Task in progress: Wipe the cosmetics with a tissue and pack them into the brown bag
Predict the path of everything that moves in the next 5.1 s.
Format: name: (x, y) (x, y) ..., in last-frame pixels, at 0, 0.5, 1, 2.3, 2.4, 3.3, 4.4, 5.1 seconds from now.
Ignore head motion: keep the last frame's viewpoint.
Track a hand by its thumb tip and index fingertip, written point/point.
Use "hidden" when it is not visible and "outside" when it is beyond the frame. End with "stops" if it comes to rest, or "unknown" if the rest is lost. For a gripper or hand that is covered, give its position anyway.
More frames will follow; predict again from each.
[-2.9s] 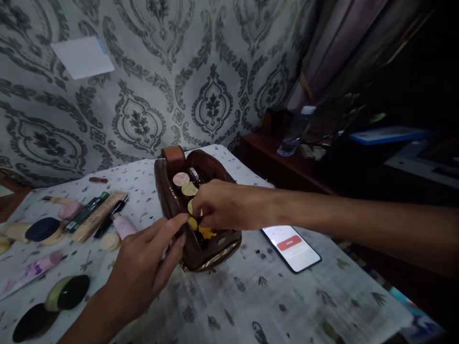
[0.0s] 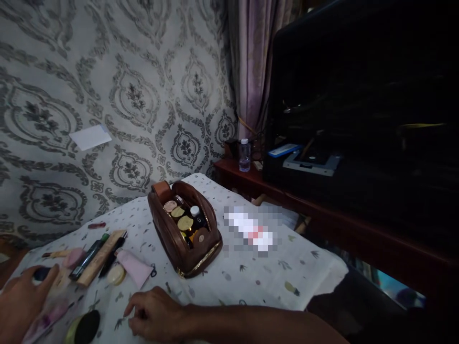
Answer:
peach jar with dark blue lid: hidden (136, 295) hidden (154, 281) (157, 286) (155, 288) (151, 294) (159, 289)
white tissue: hidden hidden (137, 324) (135, 325) (135, 325) (137, 330) (126, 314) (136, 313)
right hand: (130, 330)/(122, 316) (129, 332)/(131, 286) (132, 331)/(132, 293) (139, 309)/(137, 287) (142, 310)/(138, 284) (135, 322)/(141, 282) (140, 334)/(132, 293) (146, 318)/(138, 296)

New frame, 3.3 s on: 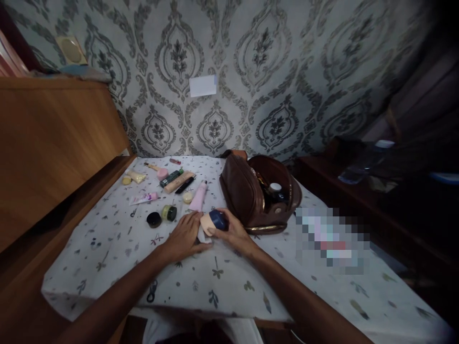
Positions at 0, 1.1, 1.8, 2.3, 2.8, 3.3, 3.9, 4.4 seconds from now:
white tissue: (203, 235) (202, 222) (213, 225) (202, 221) (194, 216) (197, 219) (204, 215) (215, 221)
left hand: (211, 245)/(206, 216) (204, 227)/(203, 206) (210, 235)/(217, 217) (197, 227)/(206, 212) (192, 223)/(200, 208) (193, 224)/(204, 210) (196, 222)/(209, 209) (203, 231)/(221, 220)

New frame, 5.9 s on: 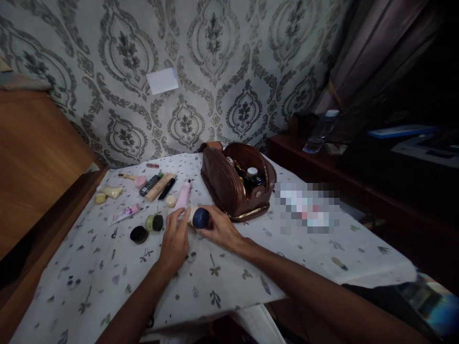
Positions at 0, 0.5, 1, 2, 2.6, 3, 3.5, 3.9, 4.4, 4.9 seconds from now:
white tissue: (186, 217) (188, 218) (186, 216) (192, 218) (182, 218) (192, 217) (182, 216) (195, 221) (180, 221) (182, 234)
left hand: (182, 226)/(191, 206) (184, 227)/(192, 208) (181, 226)/(189, 207) (183, 229)/(193, 210) (179, 226)/(187, 207) (183, 229)/(193, 210) (181, 226)/(188, 207) (190, 234)/(203, 219) (179, 228)/(186, 209) (184, 224)/(188, 211)
right hand: (198, 230)/(197, 209) (197, 226)/(198, 210) (197, 223)/(200, 213) (195, 227)/(199, 213) (199, 228)/(197, 209) (196, 227)/(200, 214) (197, 215)/(203, 211) (200, 208)/(198, 216) (201, 209)/(195, 221) (194, 228)/(198, 207)

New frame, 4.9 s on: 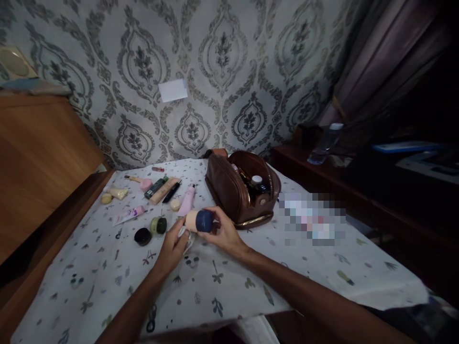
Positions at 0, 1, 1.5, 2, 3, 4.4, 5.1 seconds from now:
peach jar with dark blue lid: (199, 222) (258, 146) (229, 159) stops
white tissue: (186, 237) (201, 216) (200, 229) (189, 228) (164, 228) (136, 183) (80, 201)
left hand: (189, 228)/(192, 215) (197, 226)/(209, 224) (191, 227)/(202, 227) unknown
right hand: (198, 232)/(203, 211) (251, 157)/(257, 140) (231, 171)/(227, 161) (234, 167)/(230, 163) (184, 224)/(181, 227) (178, 229)/(175, 235) (174, 231)/(174, 236)

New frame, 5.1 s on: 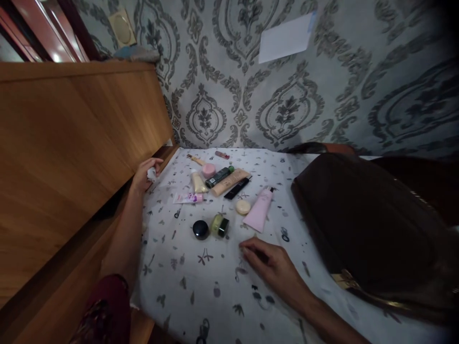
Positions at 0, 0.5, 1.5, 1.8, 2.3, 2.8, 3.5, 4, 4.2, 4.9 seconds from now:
white tissue: (151, 174) (172, 186) hidden hidden (195, 174) (210, 185) (253, 213) (297, 249) (288, 248) (277, 255)
cream tube with white cap: (198, 182) (198, 182) (198, 182) (198, 182) (198, 182) (198, 182) (271, 239) (319, 272) (310, 269) (302, 271)
small yellow jar: hidden (182, 222) (217, 204) (221, 201) (218, 209) stops
left hand: (157, 155)/(162, 159) (185, 175)/(183, 180) (211, 211)/(216, 197) (218, 206)/(221, 197) (203, 176)/(200, 174) (198, 173)/(193, 171) (263, 212)/(255, 199) (301, 244)/(297, 232) (295, 251)/(292, 233) (278, 238)/(285, 241)
right hand: (243, 248)/(239, 252) (241, 250)/(238, 253) (247, 252)/(241, 255) (248, 253)/(241, 256) (250, 254)/(242, 256) (250, 255)/(240, 255) (282, 280)/(263, 237) (296, 275)/(296, 267) (297, 276)/(291, 264) (299, 280)/(280, 252)

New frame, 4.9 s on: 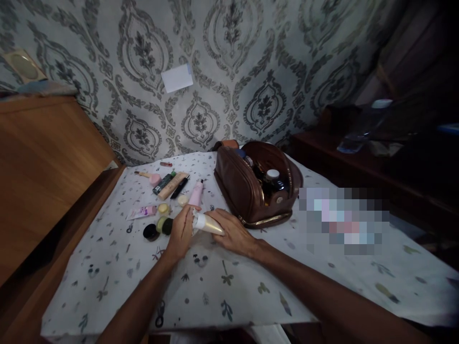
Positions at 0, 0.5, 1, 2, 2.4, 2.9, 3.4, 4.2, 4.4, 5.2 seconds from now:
white tissue: (195, 222) (196, 223) (194, 224) (195, 223) (184, 221) (186, 225) (198, 225) (184, 251) (172, 233) (161, 232)
cream tube with white cap: (209, 225) (209, 222) (207, 227) (214, 241) (204, 232) (201, 232) (209, 219) (196, 243) (191, 243) (190, 246)
left hand: (192, 210)/(201, 211) (194, 211)/(200, 210) (192, 209)/(192, 221) (196, 214)/(197, 220) (176, 204)/(181, 203) (176, 206)/(181, 201) (201, 223)/(198, 231) (182, 255)/(189, 237) (172, 242)/(171, 221) (166, 243)/(165, 235)
right hand: (217, 233)/(203, 221) (217, 231)/(205, 217) (215, 232)/(202, 217) (205, 245)/(203, 240) (203, 231)/(200, 226) (196, 238)/(197, 230) (198, 236)/(198, 228) (200, 253)/(196, 234) (201, 257)/(197, 234) (201, 257)/(206, 249)

